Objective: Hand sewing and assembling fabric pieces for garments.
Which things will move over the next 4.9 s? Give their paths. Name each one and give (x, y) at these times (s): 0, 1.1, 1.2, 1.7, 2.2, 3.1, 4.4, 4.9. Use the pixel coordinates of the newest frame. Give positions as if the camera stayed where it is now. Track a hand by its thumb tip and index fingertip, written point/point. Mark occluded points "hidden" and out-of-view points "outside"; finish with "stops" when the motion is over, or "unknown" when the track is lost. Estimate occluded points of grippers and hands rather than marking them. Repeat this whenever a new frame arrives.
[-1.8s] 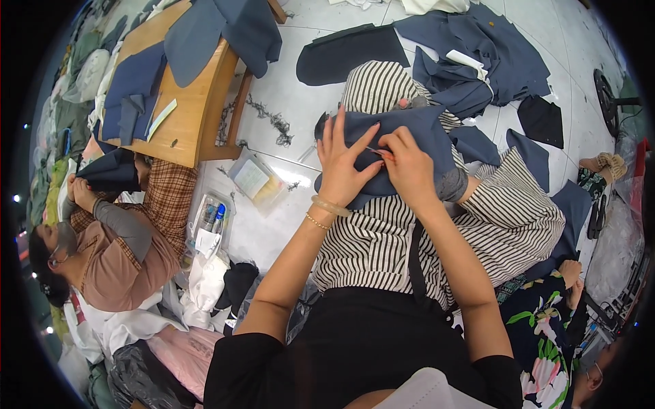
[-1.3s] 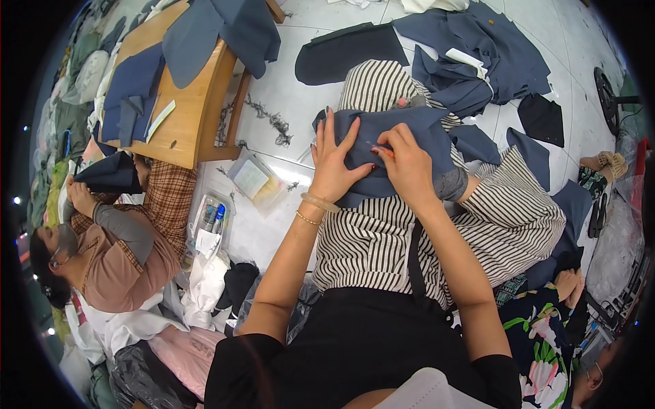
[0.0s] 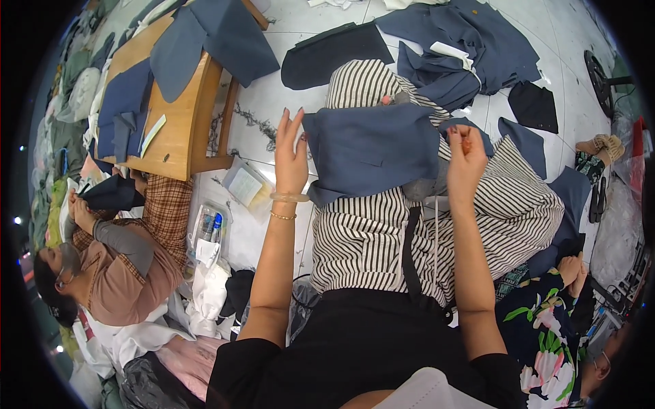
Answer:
small curved blue-gray fabric piece: (473, 130) (485, 127) (503, 129) (500, 132) (367, 133) (390, 133) (405, 126) (407, 126)
small orange-handled seam ripper: (466, 145) (498, 116) (521, 112) (545, 122) (424, 151) (436, 157) (446, 154) (429, 161)
left hand: (317, 141)/(309, 111) (418, 208)/(426, 185) (434, 185)/(442, 156) (410, 112)/(426, 122) (310, 146)/(297, 120) (365, 158)/(369, 139) (391, 163)/(393, 135) (394, 165)/(396, 135)
right hand: (452, 130)/(451, 132) (484, 114)/(483, 117) (505, 111)/(501, 113) (518, 110)/(521, 110) (408, 155)/(409, 146) (420, 152)/(420, 148) (416, 152)/(420, 149) (411, 152)/(416, 153)

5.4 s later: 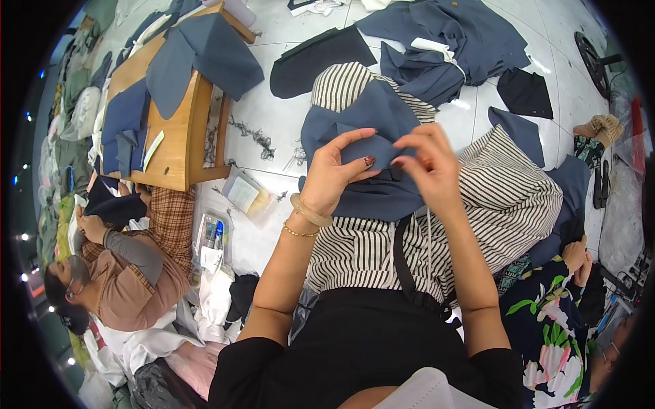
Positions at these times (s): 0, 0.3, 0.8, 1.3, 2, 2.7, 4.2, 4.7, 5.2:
small orange-handled seam ripper: (426, 162) (433, 153) (429, 146) (435, 143) (452, 137) (447, 156) (423, 161) (421, 160) (443, 152)
left hand: (372, 160)/(375, 133) (370, 158)/(372, 132) (343, 166)/(346, 133) (333, 163)/(335, 129) stops
right hand: (414, 146)/(416, 145) (403, 149)/(404, 150) (416, 150)/(419, 146) (425, 141)/(426, 142) (438, 143)/(439, 142) (436, 158)/(439, 153) (419, 164)/(424, 159) (417, 164)/(422, 159) (436, 155)/(438, 150)

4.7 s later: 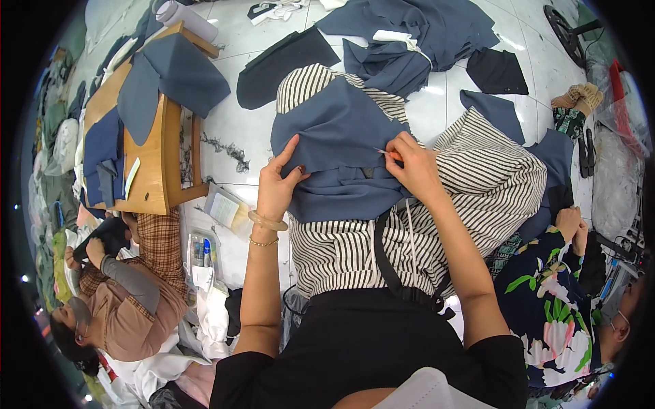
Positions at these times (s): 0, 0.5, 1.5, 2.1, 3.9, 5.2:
small orange-handled seam ripper: (392, 154) (414, 142) (377, 164) (365, 161) (379, 149) (402, 118)
right hand: (389, 158)/(393, 153) (407, 146)/(408, 142) (383, 161)/(383, 158) (371, 162)/(372, 158) (377, 157)/(387, 152) (385, 121)/(384, 124)

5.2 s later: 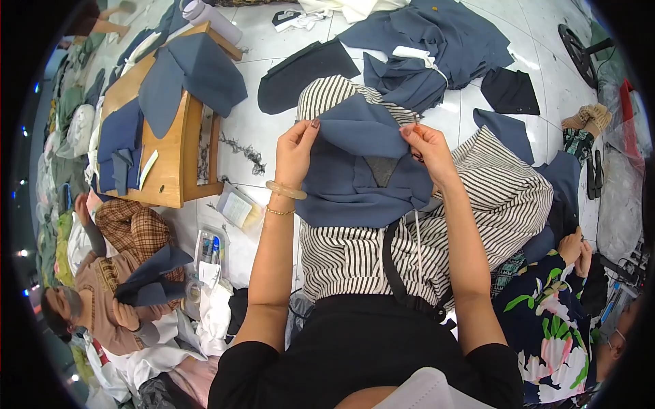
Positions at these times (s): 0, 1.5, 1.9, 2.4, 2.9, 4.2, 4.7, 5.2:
large blue-gray fabric piece: (356, 199) (359, 206) (340, 186) (338, 183) (338, 174) (286, 153) (298, 165) (313, 166)
small curved blue-gray fabric piece: (358, 128) (346, 148) hidden hidden hidden hidden hidden hidden
rectangular blue-gray fabric panel: (506, 131) (506, 131) (506, 131) (506, 136) (563, 142) (532, 144) stops
small orange-handled seam ripper: (418, 133) hidden (491, 106) (540, 118) (591, 138) hidden hidden hidden
left hand: (316, 125)/(322, 130) (348, 179)/(350, 157) (318, 159)/(314, 140) (322, 159)/(324, 151) (314, 166)/(317, 149) (292, 150)/(300, 135) (302, 162)/(304, 146) (313, 163)/(318, 150)
right hand: (401, 134)/(400, 137) (402, 180)/(395, 164) (492, 114)/(490, 113) (479, 111)/(478, 111) (583, 137)/(577, 136) (459, 174)/(458, 168) (447, 163)/(445, 155) (458, 165)/(456, 157)

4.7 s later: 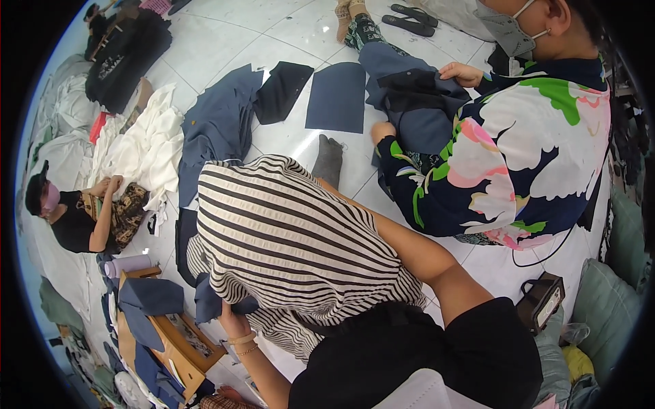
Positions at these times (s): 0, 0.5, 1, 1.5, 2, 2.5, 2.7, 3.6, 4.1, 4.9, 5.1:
large blue-gray fabric piece: (215, 301) (218, 295) (225, 283) (240, 256) (224, 265) (207, 279) (181, 302) (155, 325) (159, 330) (163, 331) (166, 332)
small curved blue-gray fabric piece: hidden hidden hidden (242, 237) (229, 199) (265, 165) (257, 151) (324, 101) (339, 95) stops
small orange-handled seam ripper: hidden hidden hidden hidden (248, 167) (274, 133) (278, 127) (357, 93) (366, 91) stops
left hand: (222, 296)/(219, 285) (225, 290)/(223, 280) (224, 289)/(213, 279) (246, 266)/(236, 253) (196, 288)/(202, 279) (181, 312)/(188, 304) (159, 319)/(165, 305) (153, 353)/(146, 338) (143, 349)/(147, 330) (163, 346)/(147, 346) (168, 346)/(154, 345)
right hand: (290, 193)/(287, 190) (295, 186)/(292, 182) (320, 134)/(311, 132) (251, 205)/(237, 197) (235, 181)/(243, 189) (260, 145)/(265, 147) (260, 136)/(258, 127) (342, 77)/(334, 79) (354, 74)/(354, 81) stops

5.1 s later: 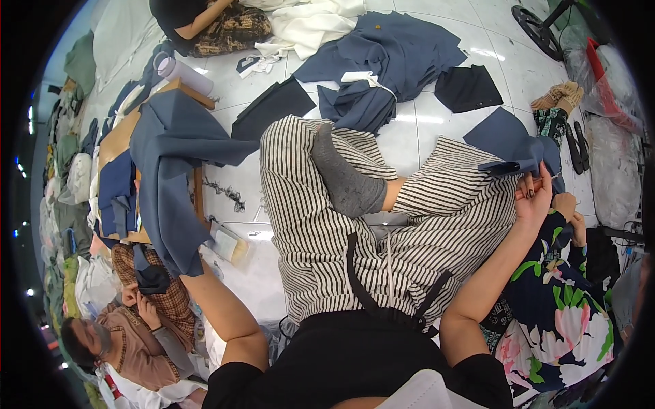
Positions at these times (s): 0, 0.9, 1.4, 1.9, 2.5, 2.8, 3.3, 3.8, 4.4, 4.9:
large blue-gray fabric piece: (172, 179) (220, 162) (213, 162) (209, 162) (215, 159) (217, 157) (229, 147) (232, 148) (217, 151) (230, 146)
small curved blue-gray fabric piece: (520, 157) (305, 101) (315, 104) (314, 103) (313, 95) (311, 102) (305, 104) (328, 94) (325, 102) (430, 119)
small orange-handled seam ripper: (536, 183) (338, 98) (345, 95) (346, 93) (353, 97) (343, 102) hidden hidden hidden (450, 131)
left hand: (162, 195)/(146, 181) (238, 139)/(241, 119) (229, 143)/(236, 121) (231, 142)/(236, 117) (234, 140)/(239, 118) (229, 142)/(235, 121) (238, 136)/(245, 116) (251, 135)/(265, 107) (247, 131)/(259, 111) (242, 135)/(239, 120)
right hand: (541, 165)/(538, 169) (318, 86)/(324, 87) (327, 86)/(330, 86) (330, 86)/(331, 84) (331, 88)/(331, 81) (323, 93)/(329, 85) (321, 91)/(332, 95) (351, 91)/(351, 88) (354, 94)/(352, 87) (450, 117)/(463, 116)

